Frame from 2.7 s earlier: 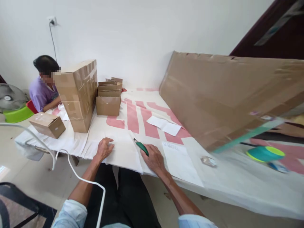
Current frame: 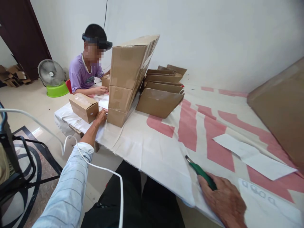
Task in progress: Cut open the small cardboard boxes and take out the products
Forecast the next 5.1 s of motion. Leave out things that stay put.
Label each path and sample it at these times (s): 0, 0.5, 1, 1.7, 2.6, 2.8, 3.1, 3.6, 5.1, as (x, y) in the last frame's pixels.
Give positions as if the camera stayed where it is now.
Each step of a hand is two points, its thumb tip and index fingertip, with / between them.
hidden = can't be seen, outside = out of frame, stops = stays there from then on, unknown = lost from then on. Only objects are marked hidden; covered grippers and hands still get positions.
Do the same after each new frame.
green utility knife: (202, 174) (202, 173) (203, 174) (196, 167) (207, 171) stops
small white label scrap: (106, 111) (106, 112) (107, 113) (113, 123) (155, 150) (157, 153) (157, 156) (175, 158) outside
left hand: (111, 114)/(109, 111) (111, 113)/(109, 111) (111, 112)/(108, 110) (116, 124)/(113, 127) (154, 152)/(154, 154) (154, 156)/(156, 158) (157, 158)/(155, 158) (157, 155)/(152, 152) (175, 154)/(166, 150)
right hand: (200, 177)/(200, 174) (200, 177)/(200, 173) (200, 177)/(201, 175) (197, 169)/(197, 167) (158, 152)/(155, 152) (157, 153)/(155, 154) (159, 154)/(157, 156) (175, 155)/(168, 157) outside

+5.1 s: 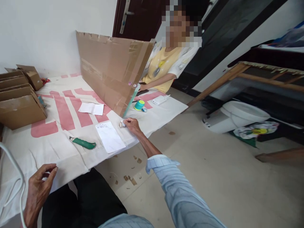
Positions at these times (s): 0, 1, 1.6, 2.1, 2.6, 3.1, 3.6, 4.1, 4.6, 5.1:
small taped cardboard box: outside outside outside outside outside outside outside outside (16, 196) (45, 182)
thin pen: hidden hidden hidden hidden hidden (81, 170) (82, 169) (82, 171) (59, 171) (59, 163)
left hand: (57, 168)/(55, 168) (61, 167)/(60, 166) (40, 191)/(39, 188) (43, 200)/(45, 197) (13, 223)/(12, 217) outside outside outside outside (29, 218)/(16, 193)
right hand: (122, 120)/(125, 123) (122, 123)/(121, 125) (126, 119)/(121, 121) (119, 130)/(118, 142) unknown

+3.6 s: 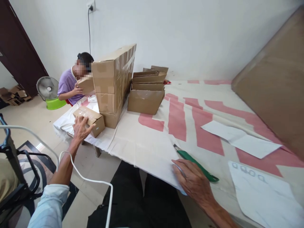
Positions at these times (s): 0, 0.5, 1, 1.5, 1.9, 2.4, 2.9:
small taped cardboard box: (89, 121) (96, 126) (131, 138) (156, 147) (163, 147) (158, 145) (155, 146)
thin pen: (180, 170) (184, 171) (173, 150) (184, 145) (194, 140) (211, 133) hidden
left hand: (92, 123)/(86, 116) (87, 121)/(83, 122) (115, 148)/(113, 129) (133, 156)/(129, 136) (143, 162)/(139, 135) (146, 162)/(142, 134) (158, 166)/(152, 135)
right hand: (174, 166)/(170, 162) (176, 165)/(171, 161) (166, 148)/(164, 137) (189, 153)/(186, 144) (206, 156)/(198, 149) (202, 138)/(194, 132) (156, 136)/(155, 140)

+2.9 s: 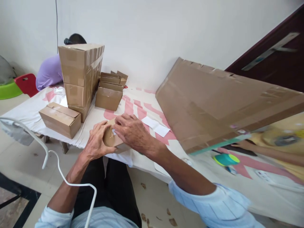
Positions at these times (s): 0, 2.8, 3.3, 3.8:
small taped cardboard box: (115, 136) hidden (103, 129) (104, 129)
thin pen: hidden (159, 140) (160, 144) (161, 147)
right hand: (116, 128)/(115, 131) (159, 143)/(156, 146) (157, 145)/(153, 146) (160, 149)/(154, 146)

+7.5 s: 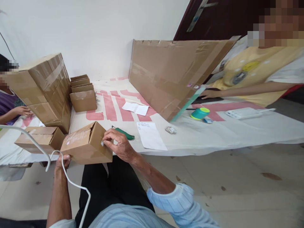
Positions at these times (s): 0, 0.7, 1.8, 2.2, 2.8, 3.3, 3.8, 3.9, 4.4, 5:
green utility knife: (124, 134) (124, 134) (125, 135) (125, 135) (116, 122) (95, 139) (96, 133) (104, 130) (125, 132) (126, 139)
small taped cardboard box: (87, 144) (84, 145) (96, 144) (93, 146) (87, 146) (82, 149) (85, 147) (85, 146) (88, 145) (90, 144)
left hand: (69, 154)/(71, 140) (69, 152)/(72, 143) (88, 157)/(77, 137) (87, 157)/(79, 142) (89, 160)/(80, 142) (90, 160)/(81, 142) (88, 159)/(80, 142) (87, 160)/(78, 141) (85, 157)/(75, 134) (85, 156)/(75, 132)
right hand: (103, 140)/(103, 143) (103, 141)/(103, 147) (120, 135)/(117, 133) (123, 136)/(122, 134) (122, 124)/(120, 127) (99, 137)/(100, 139) (97, 133)/(105, 132) (105, 130)/(112, 129) (126, 133)/(126, 132) (114, 139)/(112, 141)

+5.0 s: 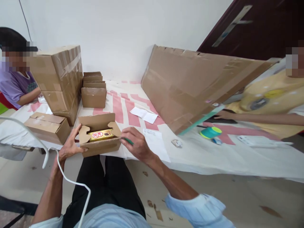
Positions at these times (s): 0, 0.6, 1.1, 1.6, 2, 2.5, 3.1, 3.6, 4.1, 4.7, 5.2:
small taped cardboard box: (99, 138) (99, 139) (100, 138) (100, 128) (101, 117) stops
yellow snack box: (101, 135) (101, 135) (98, 135) (113, 111) (110, 116) (115, 134) (107, 125) (117, 140) (116, 140) (123, 124) (116, 135)
left hand: (88, 149)/(81, 124) (87, 148)/(81, 124) (87, 147)/(81, 124) (90, 132)/(84, 116) (96, 130)/(90, 114) unknown
right hand: (121, 138)/(118, 140) (116, 145)/(114, 145) (104, 135)/(104, 135) (123, 109)/(121, 101) (125, 112)/(119, 108) (124, 138)/(121, 131) (115, 128)/(112, 121) (126, 143)/(123, 136) (124, 145)/(120, 138) (134, 136)/(132, 121) (123, 141)/(121, 133)

